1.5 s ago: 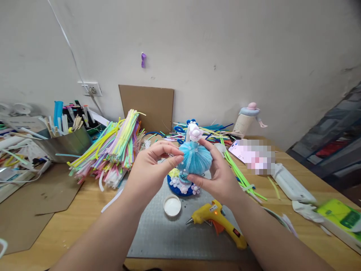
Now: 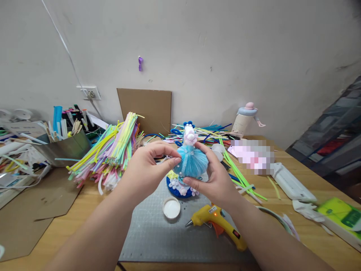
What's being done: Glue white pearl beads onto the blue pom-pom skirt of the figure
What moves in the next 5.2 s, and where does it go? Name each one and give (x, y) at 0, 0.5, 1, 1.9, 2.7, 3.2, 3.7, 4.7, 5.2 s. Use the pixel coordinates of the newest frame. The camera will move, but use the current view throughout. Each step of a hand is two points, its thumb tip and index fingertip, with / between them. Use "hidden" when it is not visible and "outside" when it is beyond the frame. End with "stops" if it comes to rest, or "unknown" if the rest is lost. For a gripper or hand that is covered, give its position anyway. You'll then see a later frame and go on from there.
yellow hot glue gun: (213, 217) (213, 217) (213, 217) (229, 214) (252, 220) (243, 213) (235, 212) (216, 208) (213, 213)
left hand: (181, 158)/(181, 160) (164, 153)/(163, 152) (161, 177)/(161, 177) (167, 199)/(169, 196) (177, 211)/(179, 212) (176, 210)/(180, 212) (171, 201)/(173, 201) (172, 196)/(171, 198) (172, 201)/(170, 200)
right hand: (182, 179)/(193, 143) (182, 178)/(193, 142) (225, 198)/(222, 183) (233, 221)/(228, 213) (238, 229)/(241, 243) (230, 220)/(235, 236) (223, 221)/(237, 240) (214, 223)/(203, 223) (206, 225)/(204, 230)

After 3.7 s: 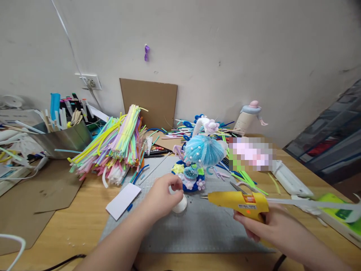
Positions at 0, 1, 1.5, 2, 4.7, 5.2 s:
yellow hot glue gun: (247, 204) (231, 202) (229, 207) (227, 205) (231, 211) (230, 209)
white pearl bead: (182, 191) (184, 189) (184, 192) (186, 195) stops
left hand: (180, 194)/(182, 194) (185, 188)/(184, 190) (186, 193)/(183, 193) (188, 194)/(186, 193) (189, 200)/(183, 199) (188, 198)/(182, 196)
right hand: (233, 213)/(247, 230) (227, 215)/(213, 215) (219, 217)/(215, 222) (220, 220)/(215, 215) (221, 222)/(217, 223) (219, 223)/(213, 218)

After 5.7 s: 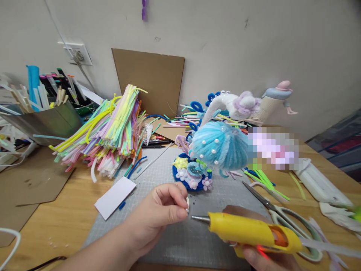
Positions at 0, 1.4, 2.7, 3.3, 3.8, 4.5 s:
yellow hot glue gun: (254, 234) (242, 226) stops
white pearl bead: (187, 211) (224, 162) (218, 152) stops
left hand: (191, 214)/(183, 209) (231, 170)/(221, 166) (222, 151)/(216, 152) (228, 158)/(218, 148) (224, 152)/(216, 157) (218, 153)/(216, 160)
right hand: (241, 253)/(228, 237) (241, 179)/(239, 113) (216, 179)/(242, 112) stops

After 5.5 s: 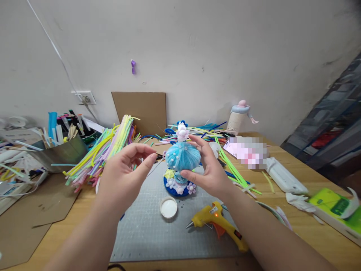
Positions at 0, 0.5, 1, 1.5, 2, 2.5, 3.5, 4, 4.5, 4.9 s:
yellow hot glue gun: (215, 216) (215, 216) (230, 212) (244, 209) (244, 211) (258, 214) (217, 206) (214, 206) (212, 207) (212, 211)
white pearl bead: hidden hidden hidden hidden hidden hidden (170, 186) (168, 192) (170, 199) (170, 201)
left hand: (158, 157)/(156, 156) (157, 201)/(158, 201) (155, 202)/(158, 202) (168, 210)/(174, 211) (172, 210)/(177, 212) (175, 211)/(174, 214) (173, 185)/(170, 187) (170, 193)/(170, 192) (170, 198)/(170, 200) (170, 199)/(171, 201)
right hand: (179, 173)/(189, 137) (213, 174)/(216, 155) unknown

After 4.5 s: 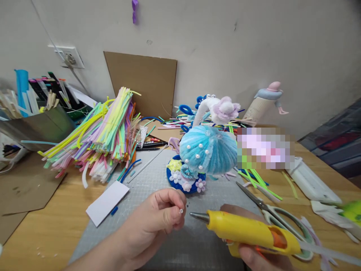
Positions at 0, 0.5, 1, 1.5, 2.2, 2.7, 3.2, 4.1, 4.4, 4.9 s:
yellow hot glue gun: (252, 233) (248, 237) (248, 238) (250, 239) (249, 239) (247, 238) (248, 241) (249, 247) stops
white pearl bead: (182, 211) (183, 215) (183, 216) (184, 216) (183, 216) (182, 215) (166, 195) (175, 180) (206, 164) (218, 155)
left hand: (183, 212)/(181, 211) (183, 215)/(182, 214) (184, 217)/(180, 217) (184, 218)/(180, 215) (184, 219)/(180, 216) (182, 217)/(180, 214) (167, 195)/(164, 196) (178, 187)/(166, 181) (203, 164)/(200, 165) (214, 156)/(220, 156)
right hand: (244, 268)/(225, 240) (237, 270)/(225, 252) outside/(217, 250) (233, 268)/(223, 252) (233, 254)/(219, 246) (231, 268)/(220, 251) unknown

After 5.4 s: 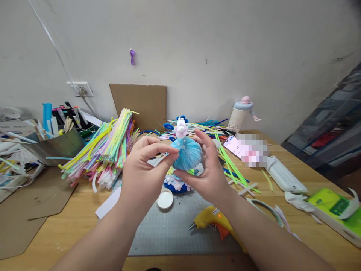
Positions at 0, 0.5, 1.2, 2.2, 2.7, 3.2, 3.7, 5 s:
yellow hot glue gun: (214, 218) (214, 218) (214, 218) (214, 218) (213, 213) (211, 214) (246, 211) (211, 210)
white pearl bead: (179, 152) (181, 153) (181, 153) hidden hidden hidden (191, 150) (191, 150)
white pearl bead: hidden hidden hidden hidden hidden hidden (165, 191) (165, 198)
left hand: (177, 153)/(179, 152) (178, 153)/(182, 152) (178, 153)/(181, 155) (155, 168)/(155, 165) (159, 197)/(164, 197) (167, 201)/(173, 205) (166, 193)/(165, 194) (165, 200)/(165, 197)
right hand: (174, 172)/(194, 131) (174, 173)/(195, 131) (174, 172)/(195, 131) (203, 181)/(218, 136) (220, 229)/(217, 218) (217, 221)/(217, 218) (242, 214)/(236, 214) (203, 228)/(196, 221)

